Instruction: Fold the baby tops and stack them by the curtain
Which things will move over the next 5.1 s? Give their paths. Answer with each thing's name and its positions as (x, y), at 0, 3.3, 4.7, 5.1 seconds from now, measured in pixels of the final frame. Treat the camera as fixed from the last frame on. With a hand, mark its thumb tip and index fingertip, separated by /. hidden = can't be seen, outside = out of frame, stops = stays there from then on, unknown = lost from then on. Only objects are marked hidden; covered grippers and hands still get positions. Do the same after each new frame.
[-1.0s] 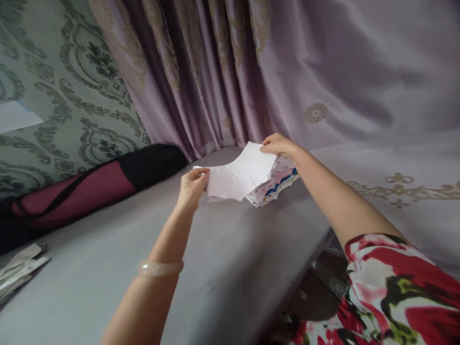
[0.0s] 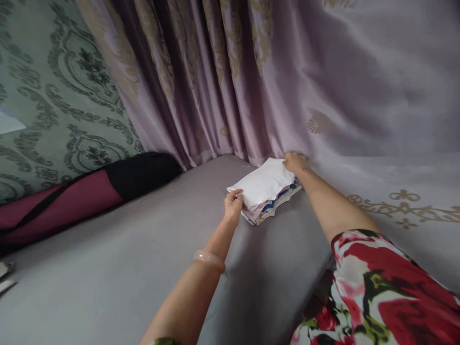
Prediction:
printed long-sleeved baby top: hidden outside (33, 305) (101, 278)
left hand: (244, 195)/(243, 190) outside outside/(3, 249) (58, 278)/(67, 272)
right hand: (285, 161)/(285, 159) (121, 292)/(119, 296) (79, 278)/(96, 265) (97, 248)/(119, 240)

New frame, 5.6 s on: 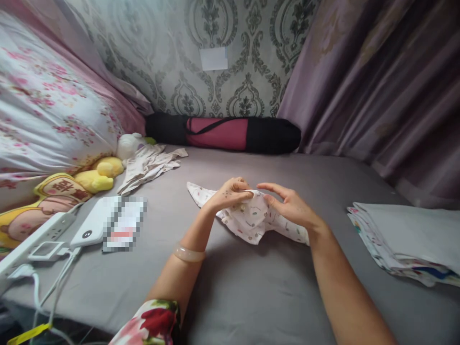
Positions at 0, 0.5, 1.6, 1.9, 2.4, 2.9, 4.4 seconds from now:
printed long-sleeved baby top: (252, 217) (257, 207) (262, 208) (259, 208) (258, 209) (281, 218) hidden
left hand: (257, 194)/(249, 201) (235, 174)/(239, 185) (235, 179)/(236, 177) (237, 181)/(236, 176) (234, 169)/(232, 168) (230, 154)/(230, 147) unknown
right hand: (264, 197)/(257, 188) (280, 186)/(278, 185) (298, 180)/(297, 182) (298, 181)/(295, 181) (300, 182)/(297, 181) (368, 165)/(344, 156) unknown

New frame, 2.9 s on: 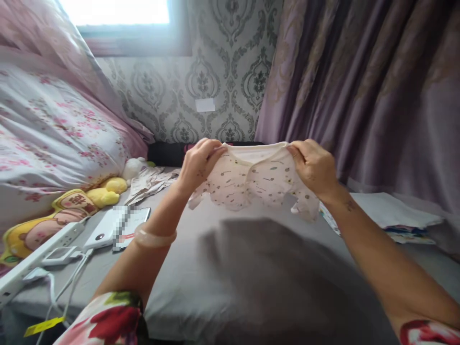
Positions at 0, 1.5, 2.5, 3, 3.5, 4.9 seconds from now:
printed long-sleeved baby top: (252, 178) (239, 216) (235, 216) (234, 205) (235, 205) (235, 197)
left hand: (222, 151)/(222, 149) (188, 167)/(190, 166) (221, 184)/(218, 187) (221, 178)/(218, 180) (231, 190)/(226, 185) (254, 189)/(259, 186)
right hand: (287, 149)/(282, 150) (299, 173)/(291, 170) (250, 187)/(253, 189) (249, 179)/(252, 181) (238, 189)/(245, 183) (273, 202)/(275, 201)

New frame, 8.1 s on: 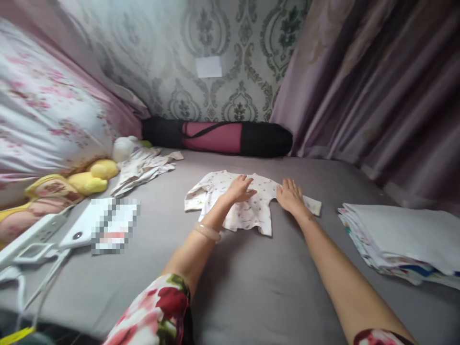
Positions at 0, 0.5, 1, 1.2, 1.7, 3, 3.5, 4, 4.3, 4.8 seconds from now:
printed long-sleeved baby top: (241, 203) (232, 201) (225, 199) (225, 199) (236, 198) (236, 195) (238, 195) (237, 197) stops
left hand: (255, 191)/(252, 180) (197, 197)/(189, 197) (187, 181)/(195, 177) (179, 189)/(186, 188) (189, 185)/(182, 187) (171, 179)/(169, 174) (171, 179)/(175, 178) (170, 178)/(173, 179) (172, 178)/(168, 176) (166, 179)/(160, 179)
right hand: (279, 188)/(285, 182) (258, 186)/(266, 180) (239, 177)/(241, 169) (232, 180)/(232, 175) (213, 176)/(211, 174) (198, 184)/(197, 176) (191, 185)/(192, 178) (204, 181)/(206, 174) (215, 180)/(217, 172) (277, 211)/(274, 215)

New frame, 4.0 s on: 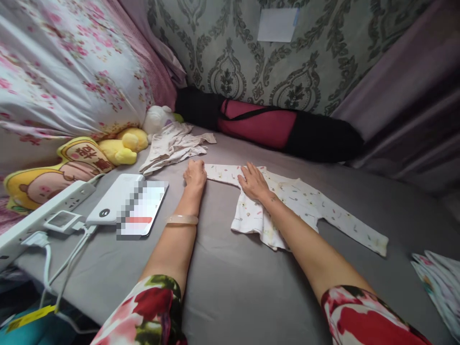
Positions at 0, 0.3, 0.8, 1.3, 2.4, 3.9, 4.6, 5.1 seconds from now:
left hand: (203, 165)/(204, 165) (205, 165)/(200, 161) (199, 165)/(192, 163) (238, 214)/(228, 225) (231, 217)/(228, 218) (338, 266)/(329, 268) (341, 306)/(333, 302) (248, 196)/(245, 200)
right hand: (240, 176)/(242, 167) (255, 178)/(256, 169) (330, 237)/(324, 240) (313, 256)/(318, 265) (325, 258)/(320, 252) (337, 220)/(321, 213) (295, 223)/(293, 207) (290, 226)/(291, 209)

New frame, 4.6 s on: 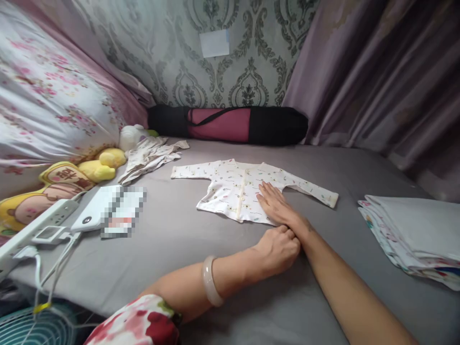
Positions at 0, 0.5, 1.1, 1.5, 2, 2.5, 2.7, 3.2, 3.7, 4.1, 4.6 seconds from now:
left hand: (297, 252)/(293, 252) (213, 182)/(213, 187) (210, 184)/(208, 190) (210, 187)/(205, 187) (207, 190)/(201, 191) (207, 188)/(207, 186) (230, 203)/(224, 204) (240, 225)/(234, 218) (238, 217)/(239, 222) (241, 222)/(243, 226) (243, 211)/(248, 202)
right hand: (257, 197)/(258, 186) (255, 201)/(257, 188) (255, 201)/(257, 188) (255, 201)/(257, 188) (255, 203)/(257, 189) (257, 205)/(256, 194) (250, 212)/(246, 207) (247, 206)/(252, 216) (248, 206)/(249, 213) (244, 212)/(243, 220) (256, 201)/(251, 196)

